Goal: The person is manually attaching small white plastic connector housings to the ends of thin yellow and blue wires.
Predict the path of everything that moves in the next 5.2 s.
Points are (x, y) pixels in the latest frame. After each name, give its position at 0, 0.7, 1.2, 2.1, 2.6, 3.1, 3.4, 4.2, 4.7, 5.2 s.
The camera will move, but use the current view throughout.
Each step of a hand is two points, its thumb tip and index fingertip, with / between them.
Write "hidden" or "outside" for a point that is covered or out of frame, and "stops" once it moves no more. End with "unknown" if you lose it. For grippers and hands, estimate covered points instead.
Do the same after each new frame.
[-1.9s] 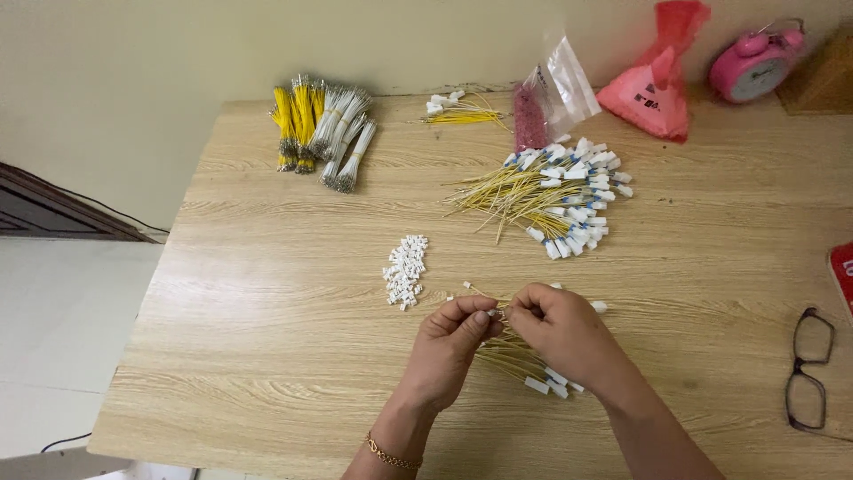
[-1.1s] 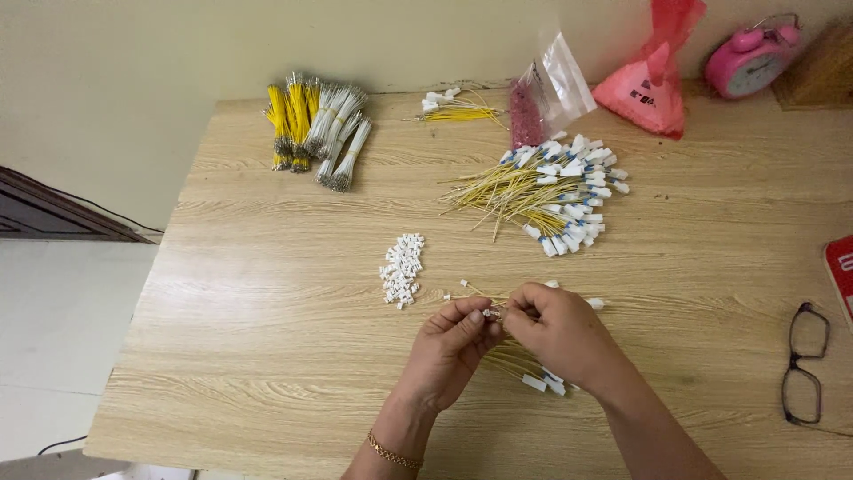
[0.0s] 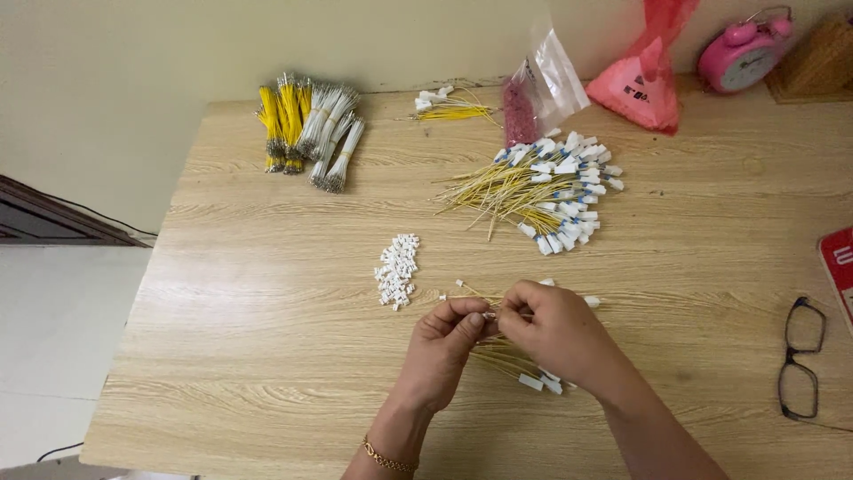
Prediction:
yellow and white wire pair with plug: hidden hidden hidden (505, 234) (527, 287) (495, 301) (499, 298) (499, 300) (508, 334) (514, 320)
left hand: (476, 316)/(485, 308) (482, 315)/(488, 310) (477, 309)/(483, 303) (481, 293)/(468, 263) (485, 295)/(487, 300) (483, 303)/(481, 299) (479, 309)/(479, 304) (476, 305)/(479, 302) (467, 337)/(465, 330) (399, 308)/(392, 307)
right hand: (501, 317)/(509, 319) (504, 315)/(506, 318) (504, 287)/(509, 288) (533, 251)/(545, 244) (572, 290)/(580, 276) (499, 308)/(494, 292) (513, 304)/(508, 292) (498, 306)/(497, 304) (497, 338)/(501, 336) (504, 324)/(505, 325)

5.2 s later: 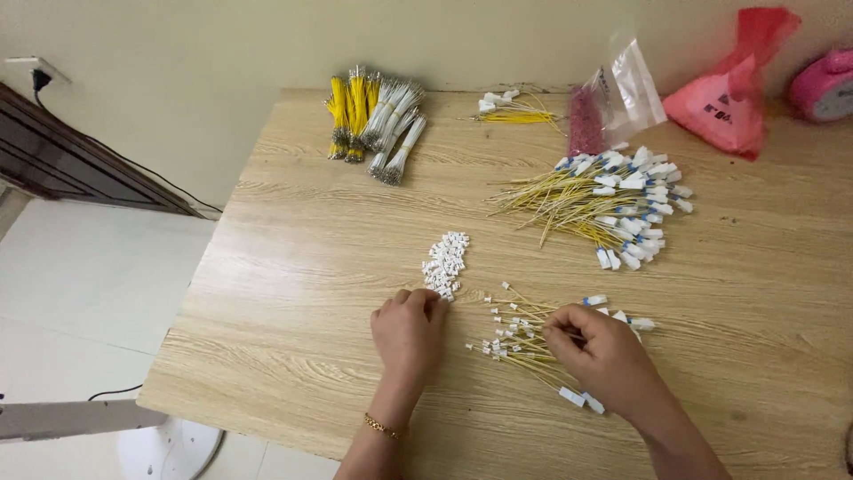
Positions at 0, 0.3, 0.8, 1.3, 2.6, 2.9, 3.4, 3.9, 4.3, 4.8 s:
small white connector housing: hidden (448, 298) (535, 315) (533, 318) (538, 322) stops
left hand: (442, 303)/(435, 301) (447, 302)/(442, 301) (525, 324)/(527, 313) (522, 323)/(527, 311) (529, 326)/(533, 317) (527, 327)/(531, 317) (531, 326)/(535, 317) (528, 325)/(532, 314) (526, 324)/(529, 312) (534, 327)/(536, 318)

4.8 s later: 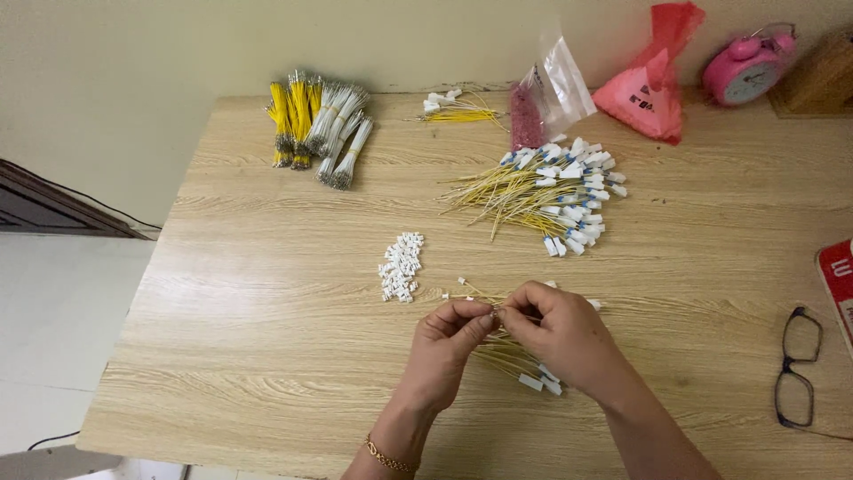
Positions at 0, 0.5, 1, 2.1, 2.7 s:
right hand: (504, 314)/(510, 318) (502, 322)/(508, 324) (500, 320)/(498, 324) (493, 312)/(500, 306) (536, 271)/(539, 267)

